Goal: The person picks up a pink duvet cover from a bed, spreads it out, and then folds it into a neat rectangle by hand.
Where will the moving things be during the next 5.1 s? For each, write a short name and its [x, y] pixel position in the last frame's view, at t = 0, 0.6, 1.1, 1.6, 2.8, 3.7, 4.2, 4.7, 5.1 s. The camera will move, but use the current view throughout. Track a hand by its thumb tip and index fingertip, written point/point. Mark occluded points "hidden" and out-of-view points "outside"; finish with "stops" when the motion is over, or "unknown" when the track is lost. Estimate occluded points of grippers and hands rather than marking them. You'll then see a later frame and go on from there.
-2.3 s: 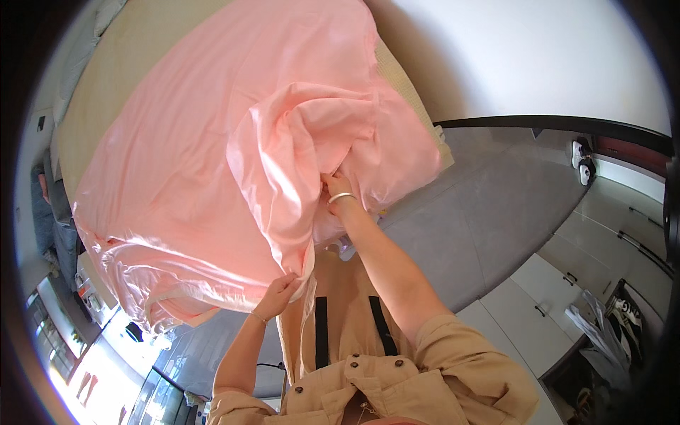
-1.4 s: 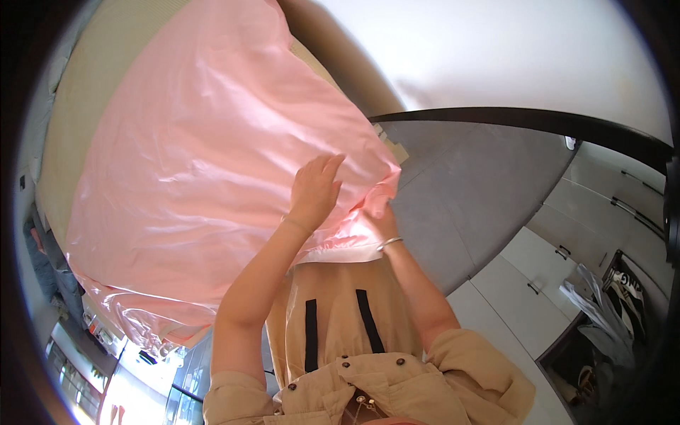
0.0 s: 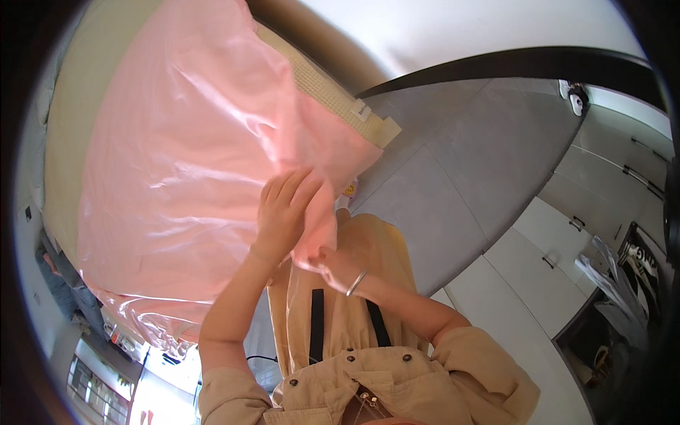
pink satin duvet cover: [175, 186] [183, 184] [193, 191] [215, 164] [221, 180] [198, 185] [171, 186] [138, 177] [142, 151]
left hand: [297, 198]/[317, 179] [316, 121]/[318, 121] [303, 196]/[310, 170] [368, 158]/[377, 144] [349, 164]/[352, 158] [308, 126]/[322, 103] unknown
right hand: [323, 268]/[319, 261] [396, 170]/[398, 160] [354, 189]/[360, 186] [310, 216]/[310, 204] [366, 193]/[370, 184] [375, 178]/[381, 168] [325, 144]/[344, 122] [328, 110]/[340, 93] [320, 123]/[342, 95]

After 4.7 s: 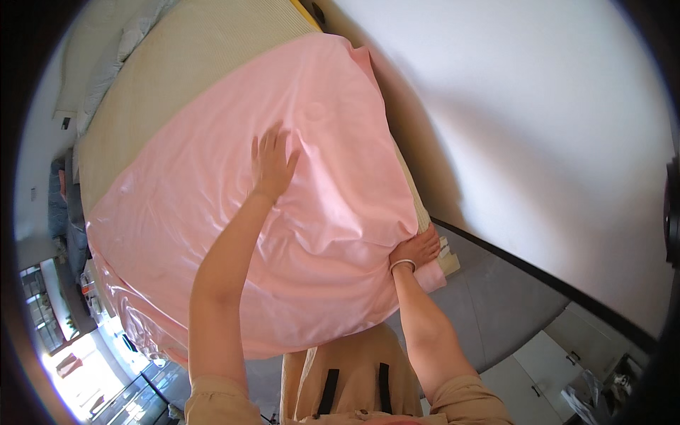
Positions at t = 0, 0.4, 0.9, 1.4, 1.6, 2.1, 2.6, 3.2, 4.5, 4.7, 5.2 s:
pink satin duvet cover: [218, 218] [224, 186] [217, 180] [247, 197] [246, 157] [249, 234] [249, 234] [249, 234] [129, 289] stops
left hand: [295, 151]/[288, 134] [358, 54]/[345, 32] [343, 55]/[335, 49] [302, 34]/[286, 20] [327, 162]/[323, 126] [310, 247]/[307, 224] [291, 378]/[280, 366] [223, 399]/[226, 397] [152, 353]/[154, 352] [152, 351]/[153, 348] [154, 344]/[156, 342]
right hand: [417, 237]/[433, 227] [404, 244]/[433, 228] [399, 250]/[432, 236] [410, 245]/[431, 229] [415, 245]/[434, 229] [428, 232]/[440, 225] [402, 244]/[410, 226] [216, 378]/[203, 366] [143, 351]/[140, 349] [142, 351]/[140, 351] [141, 360]/[140, 360]

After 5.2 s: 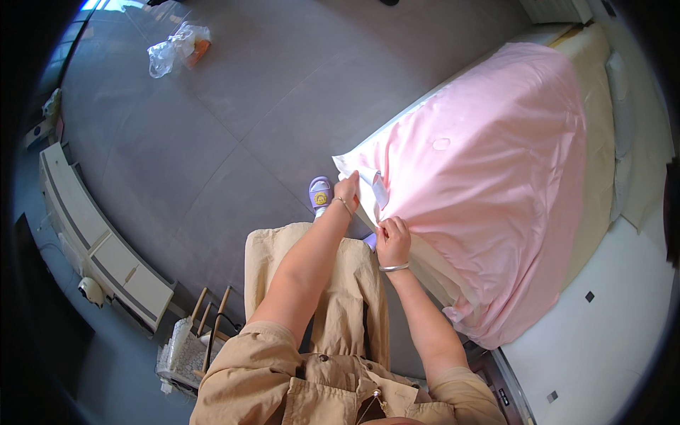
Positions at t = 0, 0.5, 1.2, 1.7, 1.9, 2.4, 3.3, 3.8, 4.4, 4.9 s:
pink satin duvet cover: [494, 165] [488, 174] [496, 211] [489, 223] [493, 217] [500, 229] [502, 270] [514, 303] [519, 307] [519, 306]
left hand: [355, 171]/[360, 174] [311, 121]/[312, 123] [373, 171]/[373, 172] [327, 164]/[330, 159] [317, 149]/[304, 140] [449, 231]/[468, 223] [479, 282]/[492, 273] [481, 317]/[493, 311] stops
right hand: [381, 228]/[382, 227] [413, 250]/[403, 251] [423, 261]/[415, 261] [394, 259]/[390, 260] [395, 267]/[394, 268] [460, 248]/[476, 243] [363, 333]/[364, 333] [410, 341]/[408, 340] [489, 340]/[490, 340] [483, 344]/[487, 343]

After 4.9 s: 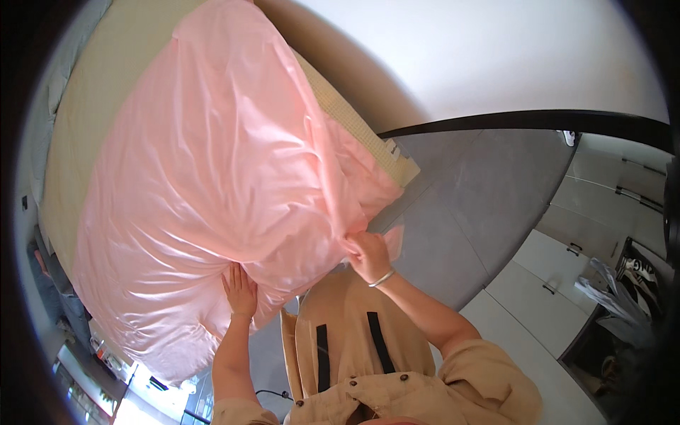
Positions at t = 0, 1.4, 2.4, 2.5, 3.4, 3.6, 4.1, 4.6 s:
pink satin duvet cover: [207, 207] [203, 212] [194, 223] [188, 229] [162, 267] [156, 276] [170, 299] [160, 326]
left hand: [253, 284]/[240, 266] [222, 258]/[202, 247] [334, 268]/[329, 255] [344, 273]/[335, 259] [330, 310]/[322, 303] [345, 320]/[339, 309] [259, 388]/[254, 380] [215, 409]/[215, 407]
right hand: [353, 249]/[352, 236] [418, 177]/[418, 170] [310, 153]/[297, 159] [303, 115]/[285, 123] [323, 17]/[320, 16] outside [58, 234]/[48, 205] [96, 312]/[88, 298]

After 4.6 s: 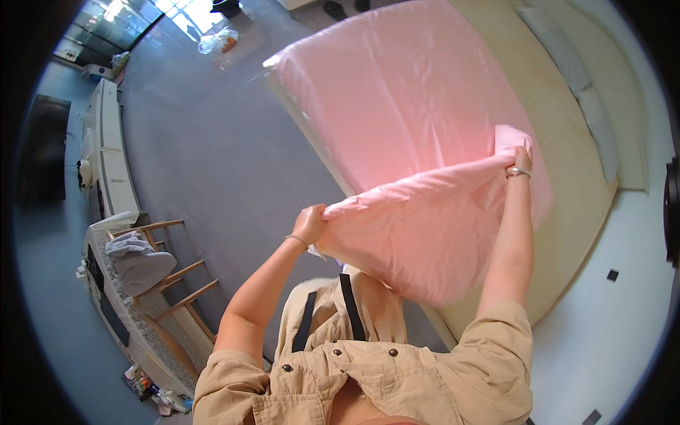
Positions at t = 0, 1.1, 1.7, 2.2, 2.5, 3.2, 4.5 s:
pink satin duvet cover: [420, 159] [371, 42] [397, 50] [420, 48] [435, 56] [435, 53] [434, 17]
left hand: [324, 218]/[326, 216] [216, 51]/[219, 50] [274, 1]/[276, 3] outside outside [439, 18]/[433, 20] outside
right hand: [516, 146]/[523, 138] [321, 50]/[344, 43] [318, 39]/[332, 49] [388, 24]/[390, 29] [438, 41]/[437, 51] [416, 16]/[414, 12] outside/[402, 7]

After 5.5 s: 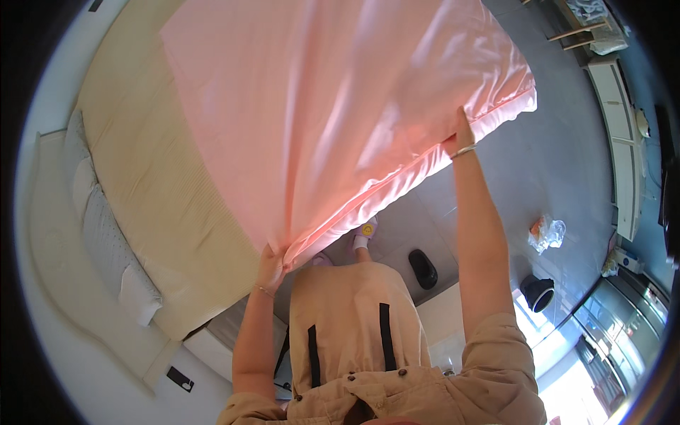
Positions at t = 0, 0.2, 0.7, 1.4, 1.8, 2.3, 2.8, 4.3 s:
pink satin duvet cover: [335, 96] [334, 97] [309, 185] [368, 175] [361, 141] [346, 142] [346, 178] [356, 183]
left hand: [284, 246]/[287, 243] [262, 254]/[261, 248] [251, 323]/[248, 307] [323, 294]/[327, 295] [328, 274]/[327, 271] [324, 260]/[321, 254] [339, 293]/[343, 282] [352, 297]/[354, 292]
right hand: [469, 105]/[458, 100] [484, 97]/[477, 93] [499, 170]/[495, 171] [503, 222]/[499, 224] [492, 221]/[495, 223] [409, 252]/[412, 248] [361, 290]/[355, 293] [380, 308]/[369, 303]

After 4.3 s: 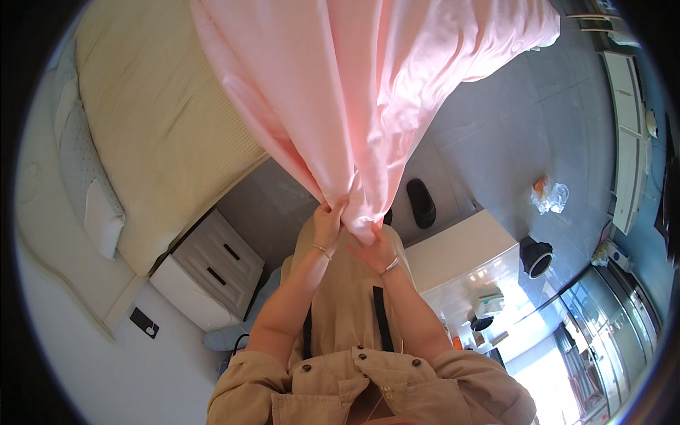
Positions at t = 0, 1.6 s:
pink satin duvet cover: [361, 58] outside
left hand: [344, 197]/[347, 194] [284, 40]/[283, 43]
right hand: [377, 222]/[363, 217] [657, 286]/[657, 274]

